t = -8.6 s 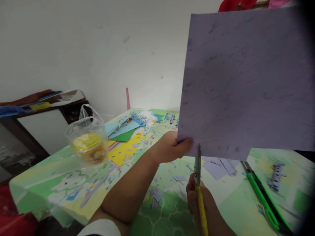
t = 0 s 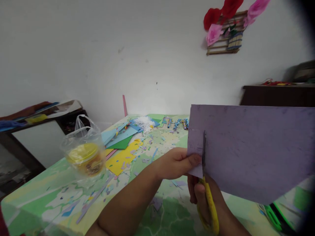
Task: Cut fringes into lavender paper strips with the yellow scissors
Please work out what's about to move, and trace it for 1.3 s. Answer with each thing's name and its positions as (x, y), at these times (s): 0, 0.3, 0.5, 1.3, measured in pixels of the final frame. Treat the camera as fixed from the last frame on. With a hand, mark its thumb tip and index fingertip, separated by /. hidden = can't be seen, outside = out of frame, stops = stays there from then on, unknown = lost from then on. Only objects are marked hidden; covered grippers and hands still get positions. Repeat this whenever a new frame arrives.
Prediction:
large lavender paper sheet: (249, 149) (251, 149) (253, 150) (252, 166)

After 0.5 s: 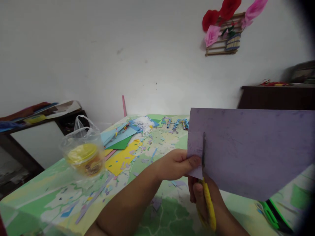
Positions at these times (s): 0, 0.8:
large lavender paper sheet: (249, 149) (249, 165)
left hand: (204, 158)/(195, 172) (200, 157)/(193, 166)

